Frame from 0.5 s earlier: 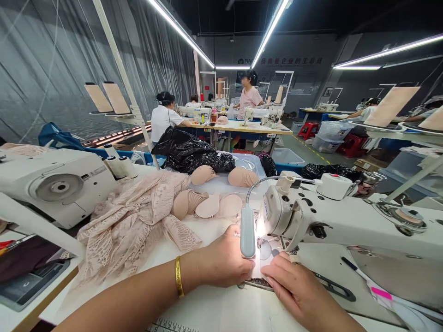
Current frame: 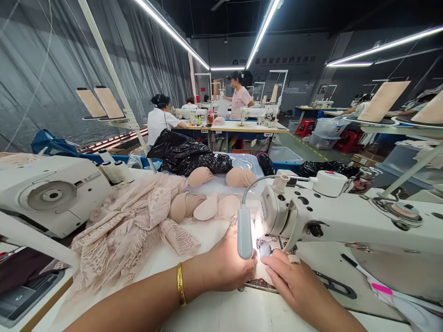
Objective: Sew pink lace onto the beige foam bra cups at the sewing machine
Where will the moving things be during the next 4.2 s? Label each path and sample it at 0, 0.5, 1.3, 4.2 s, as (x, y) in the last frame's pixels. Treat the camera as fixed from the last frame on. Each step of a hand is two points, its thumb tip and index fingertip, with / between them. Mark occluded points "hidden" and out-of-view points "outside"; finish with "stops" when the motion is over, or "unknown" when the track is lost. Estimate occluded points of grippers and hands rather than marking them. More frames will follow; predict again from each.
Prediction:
pink lace bra piece: (258, 263) (253, 251) (242, 247) hidden
black scissors: (336, 286) (336, 286) (336, 286) (321, 284)
right hand: (272, 266)/(264, 271) (273, 260)/(262, 255) (274, 260)/(262, 256) (320, 279)/(313, 282)

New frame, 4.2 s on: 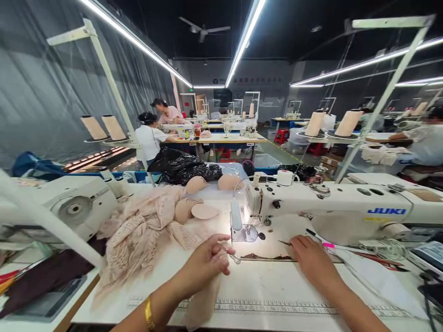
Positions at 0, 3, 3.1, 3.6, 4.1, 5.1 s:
pink lace bra piece: hidden (222, 273) (224, 274) (222, 283) (240, 314) (214, 235)
beige foam bra cup: hidden hidden (185, 211) (224, 263) (220, 287) (240, 245)
black scissors: (289, 244) (333, 266) stops
right hand: (290, 243)/(288, 249) (243, 245)/(242, 247) (246, 241)/(244, 244) (238, 252)/(239, 247) (245, 255)/(236, 259) (256, 245)/(244, 248)

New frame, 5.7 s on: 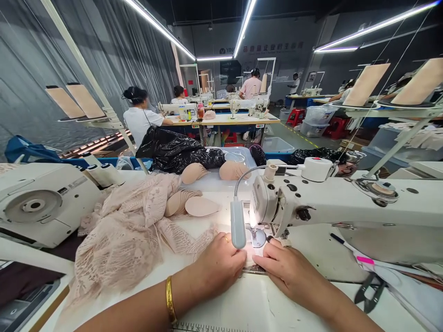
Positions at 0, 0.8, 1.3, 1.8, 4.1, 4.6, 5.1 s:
pink lace bra piece: (204, 242) (205, 243) (206, 241) (218, 225) (237, 320) (242, 321) (246, 319)
beige foam bra cup: (248, 255) (250, 256) (250, 255) (248, 240) (244, 331) (248, 329) outside
left hand: (238, 257)/(236, 266) (242, 255)/(246, 262) (245, 257)/(245, 262) (248, 248)/(248, 246) (223, 305)/(231, 282) (227, 301)/(243, 291) outside
right hand: (270, 260)/(261, 269) (272, 261)/(262, 270) (266, 257)/(257, 263) (268, 249)/(254, 246) (263, 323)/(269, 275) (262, 326)/(269, 275) outside/(268, 275)

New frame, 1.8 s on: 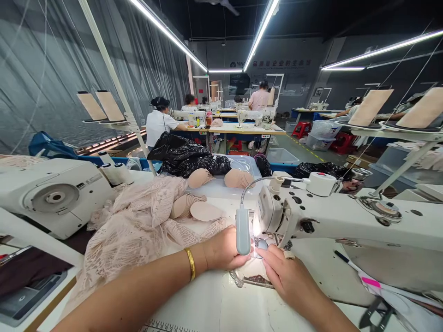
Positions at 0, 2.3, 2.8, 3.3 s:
pink lace bra piece: (221, 231) (238, 328) (242, 329) (247, 327)
beige foam bra cup: (251, 249) outside outside outside
left hand: (250, 257)/(250, 256) (226, 308)/(234, 289) (230, 305)/(245, 298) outside
right hand: (271, 260)/(257, 256) outside/(271, 286) outside/(271, 286) outside/(270, 286)

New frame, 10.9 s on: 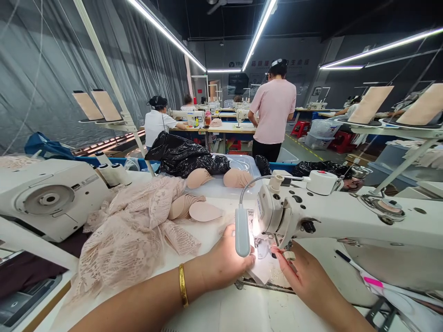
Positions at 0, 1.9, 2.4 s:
pink lace bra piece: (255, 263) (228, 226) (228, 226)
left hand: (252, 253)/(252, 252) (155, 280)/(166, 266) (105, 269)/(110, 247)

